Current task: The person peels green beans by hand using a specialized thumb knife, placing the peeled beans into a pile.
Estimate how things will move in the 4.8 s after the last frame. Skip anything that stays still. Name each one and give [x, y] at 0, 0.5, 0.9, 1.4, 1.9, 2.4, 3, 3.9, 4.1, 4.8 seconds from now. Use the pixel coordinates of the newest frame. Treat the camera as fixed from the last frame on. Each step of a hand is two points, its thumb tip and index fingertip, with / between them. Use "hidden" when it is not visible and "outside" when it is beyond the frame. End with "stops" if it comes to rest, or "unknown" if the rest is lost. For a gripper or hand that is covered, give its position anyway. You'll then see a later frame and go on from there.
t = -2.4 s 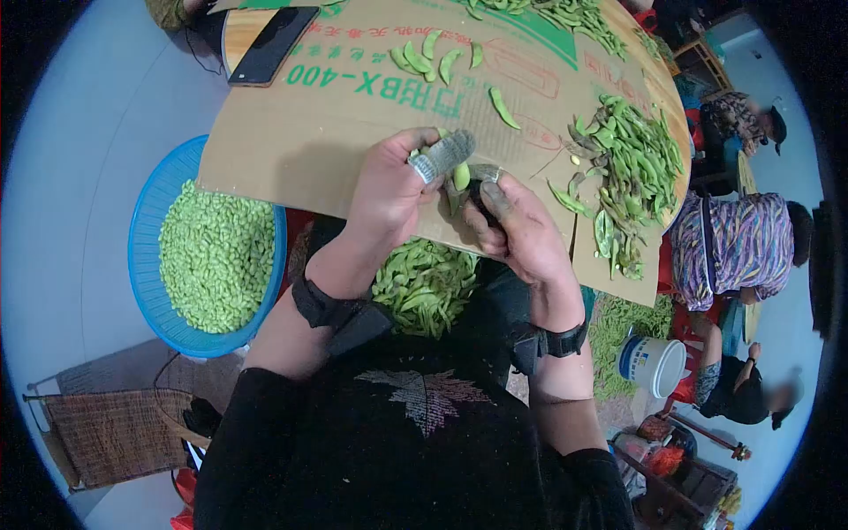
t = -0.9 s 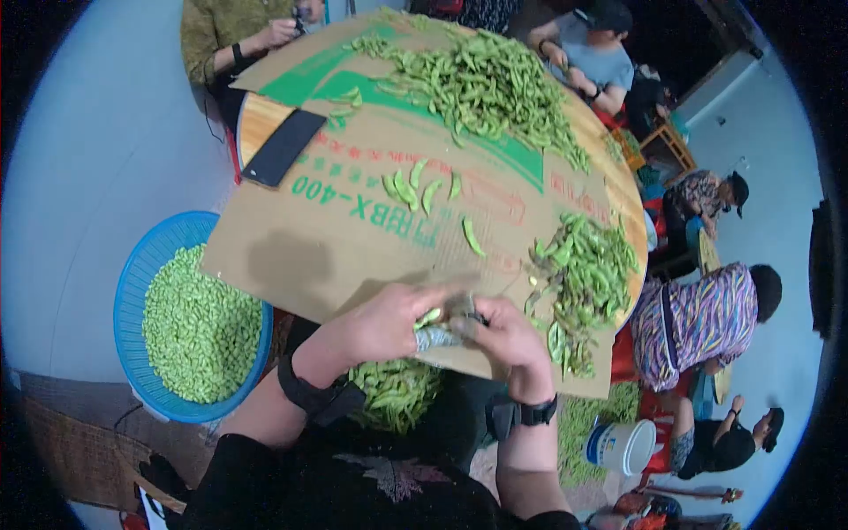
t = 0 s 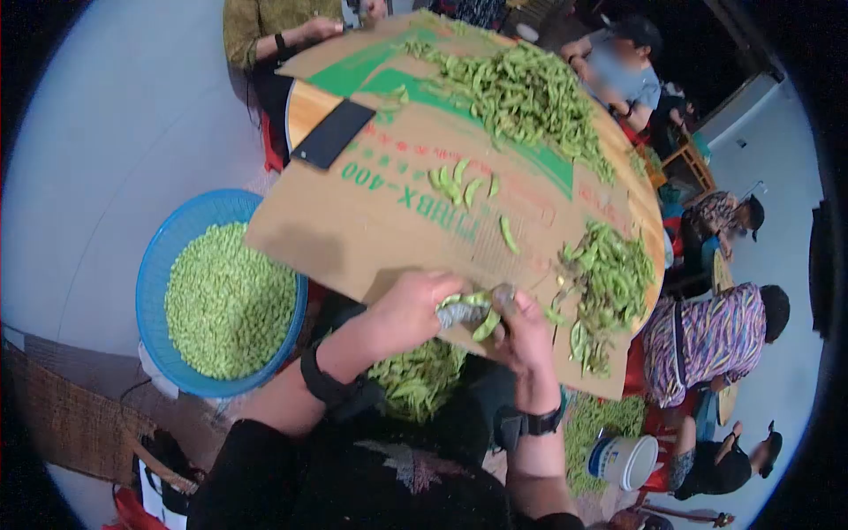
small black thumb knife: hidden hidden hidden [483, 281] [485, 316] [481, 265] [476, 219] hidden hidden hidden
green bean pod: [480, 315] [432, 341] hidden hidden hidden hidden hidden hidden hidden hidden
green bean pod: hidden hidden [460, 170] [446, 253] [467, 287] [458, 278] hidden hidden hidden hidden
green bean pod: hidden hidden hidden hidden hidden [464, 211] [466, 210] [484, 293] [485, 293] [483, 259]
left hand: [453, 309]/[464, 293] [374, 289]/[384, 272] [213, 275]/[211, 258] [447, 273]/[456, 250] [464, 275]/[472, 277] [443, 284]/[450, 265] [447, 311]/[460, 294] [473, 278]/[476, 267] [468, 286]/[477, 269] [474, 279]/[483, 246]
right hand: [498, 292]/[487, 303] [444, 312]/[440, 322] [456, 192]/[467, 186] [466, 274]/[462, 280] [482, 295]/[469, 305] [475, 281]/[465, 289] [473, 222]/[485, 219] [487, 295]/[474, 301] [487, 298]/[476, 309] [500, 272]/[490, 286]

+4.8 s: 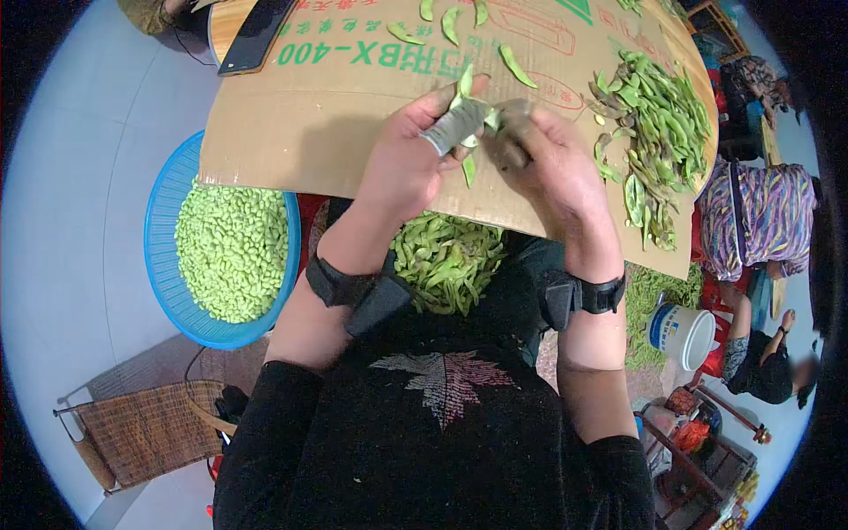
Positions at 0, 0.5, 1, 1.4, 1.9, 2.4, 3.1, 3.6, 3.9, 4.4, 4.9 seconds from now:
small black thumb knife: hidden hidden [561, 118] hidden hidden hidden hidden [426, 50] [504, 135] [512, 164] [512, 174]
green bean pod: [466, 95] [510, 129] [491, 116] [479, 136] [480, 108] [443, 99] [392, 92] hidden hidden hidden hidden
green bean pod: [404, 33] [404, 33] [404, 33] [404, 33] [404, 33] [404, 33] [404, 33] [419, 57] [467, 123] [480, 133] [485, 144]
left hand: [468, 129]/[474, 82] [501, 157]/[509, 81] [490, 134]/[489, 104] [481, 156]/[487, 129] [477, 125]/[484, 98] [460, 143]/[477, 125] [425, 124]/[434, 105] [415, 138]/[413, 102] [455, 147]/[471, 98] [457, 123]/[472, 103] [473, 126]/[482, 111]
right hand: [508, 113]/[498, 134] [513, 131]/[511, 120] [523, 117]/[522, 107] [517, 125]/[505, 152] [526, 110]/[511, 116] [498, 144]/[488, 161] [469, 117]/[465, 134] [422, 55]/[433, 59] [483, 103]/[471, 119] [514, 137]/[482, 153] [509, 148]/[488, 161]

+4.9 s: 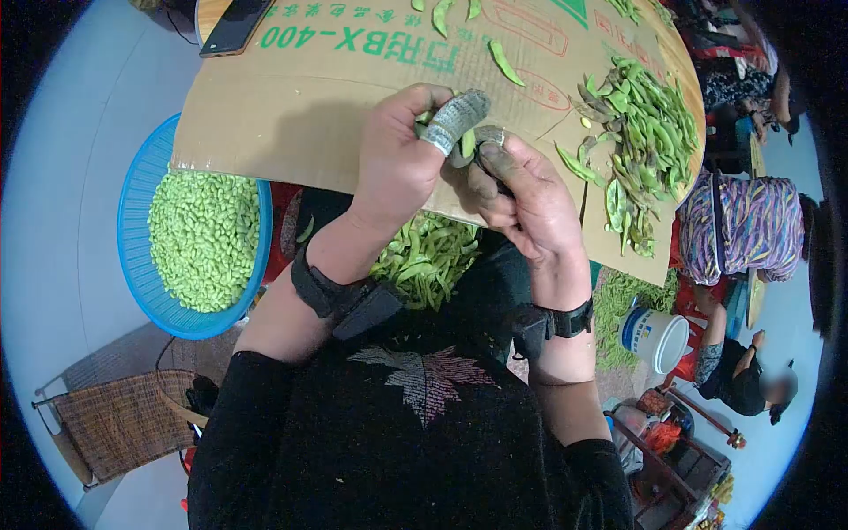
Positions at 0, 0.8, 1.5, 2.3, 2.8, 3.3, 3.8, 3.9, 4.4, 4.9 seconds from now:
small black thumb knife: [493, 172] [500, 146] [506, 122] [497, 105] [479, 166] hidden hidden hidden [491, 109] [507, 94]
green bean pod: [466, 139] [480, 121] [518, 169] hidden hidden hidden hidden hidden hidden hidden
curved green bean pod: [505, 64] [505, 64] [505, 64] [471, 118] [452, 118] [450, 144] [456, 99] [465, 95] [460, 86] [479, 135]
left hand: [455, 120]/[466, 105] [461, 142]/[479, 108] [475, 155]/[487, 126] [440, 143]/[470, 102] [425, 114]/[435, 101] [407, 124]/[430, 119] [447, 105]/[457, 93] [437, 103]/[458, 84] [426, 89]/[448, 62] [456, 127]/[470, 72]
right hand: [491, 145]/[468, 157] [513, 126]/[508, 125] [514, 130]/[501, 109] [483, 108]/[475, 125] [478, 138]/[447, 146] [462, 156]/[439, 165] [477, 113]/[469, 122] [479, 112]/[466, 118] [467, 106]/[462, 121] [478, 94]/[479, 77]

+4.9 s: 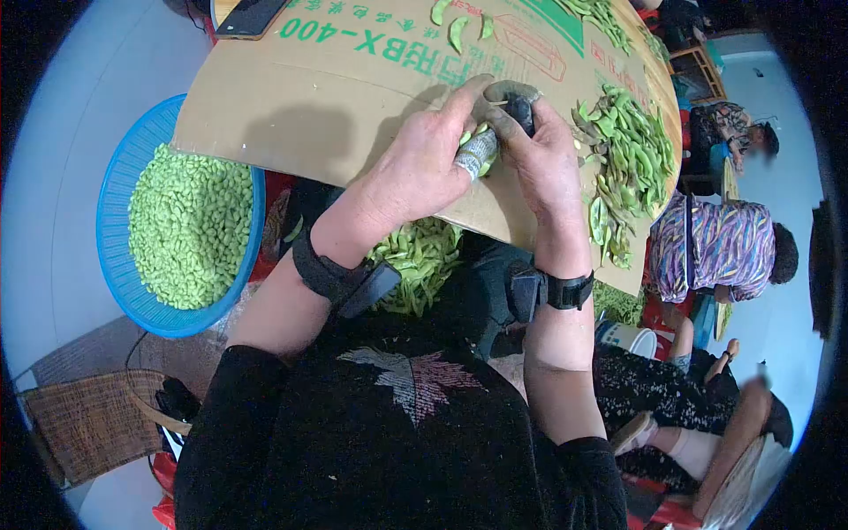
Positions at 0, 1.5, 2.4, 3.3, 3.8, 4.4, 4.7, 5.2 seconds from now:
small black thumb knife: [519, 114] [492, 157] [543, 172] [512, 178] [504, 163] [533, 159] [570, 37] hidden
curved green bean pod: [485, 148] [456, 132] hidden hidden hidden hidden hidden hidden
left hand: [473, 138]/[492, 90] [451, 122]/[453, 106] [424, 113]/[438, 91] [481, 148]/[495, 144] [479, 130]/[495, 129] [178, 167]/[168, 129] [463, 22]/outside outside
right hand: [495, 111]/[495, 95] [473, 149]/[485, 153] [520, 167]/[527, 157] [499, 180]/[515, 170] [495, 166]/[500, 161] [518, 165]/[517, 153] [564, 37]/[560, 35] [622, 27]/[619, 30]

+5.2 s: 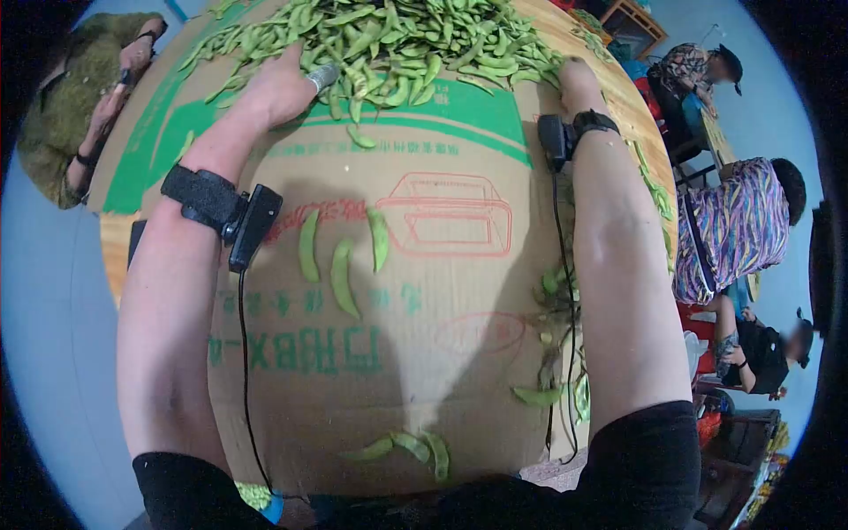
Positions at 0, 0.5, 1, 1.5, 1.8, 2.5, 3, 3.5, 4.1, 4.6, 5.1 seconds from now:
small black thumb knife: hidden hidden hidden hidden hidden [441, 511] [442, 510] [455, 492] [472, 465] [507, 461] [463, 412]
bunch of green bean pods: [424, 73] [441, 90] [406, 299] [378, 408] stops
yellowish bean pod: hidden hidden [380, 349] [386, 395] [391, 425] [406, 499] [414, 497] [417, 483] [436, 488] [449, 476] hidden
left hand: [335, 68]/[296, 47] [419, 104]/[391, 66] [402, 359]/[387, 297] [366, 467]/[376, 456] [392, 503]/[401, 499] [403, 492]/[405, 488] [401, 493]/[412, 477] [416, 499]/[425, 478] [425, 499]/[434, 478] [422, 484]/[427, 477] [388, 501]/[400, 475]
right hand: [554, 54]/[553, 58] [480, 54]/[485, 47] [432, 235]/[430, 203] [386, 440]/[412, 421] [379, 416]/[396, 406] [437, 507]/[412, 508] [434, 501]/[423, 509] [448, 486]/[442, 494] [447, 470]/[447, 457] [477, 463]/[486, 453] [440, 424]/[466, 405]

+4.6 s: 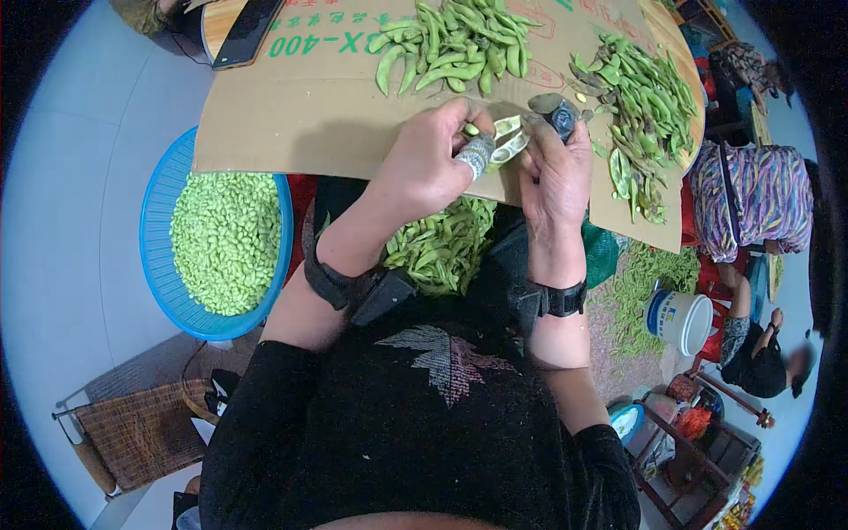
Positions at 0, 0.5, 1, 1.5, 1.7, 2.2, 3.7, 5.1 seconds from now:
small black thumb knife: [560, 121] [520, 92] [546, 135] [517, 170] [507, 177] [506, 195] [556, 130] [504, 125]
green bean pod: hidden hidden [496, 121] [489, 131] [476, 136] [481, 144] [499, 143] [500, 254]
left hand: [475, 155]/[483, 138] [450, 111]/[464, 104] [468, 131]/[489, 101] [474, 125]/[485, 113] [458, 119]/[460, 113] [475, 137]/[480, 122] [510, 146]/[519, 115] [385, 123]/[402, 112]
right hand: [534, 117]/[542, 104] [501, 93]/[522, 96] [521, 131]/[515, 135] [514, 147]/[489, 160] [511, 161]/[479, 153] [504, 164]/[482, 164] [538, 120]/[536, 105] [488, 132]/[483, 117]

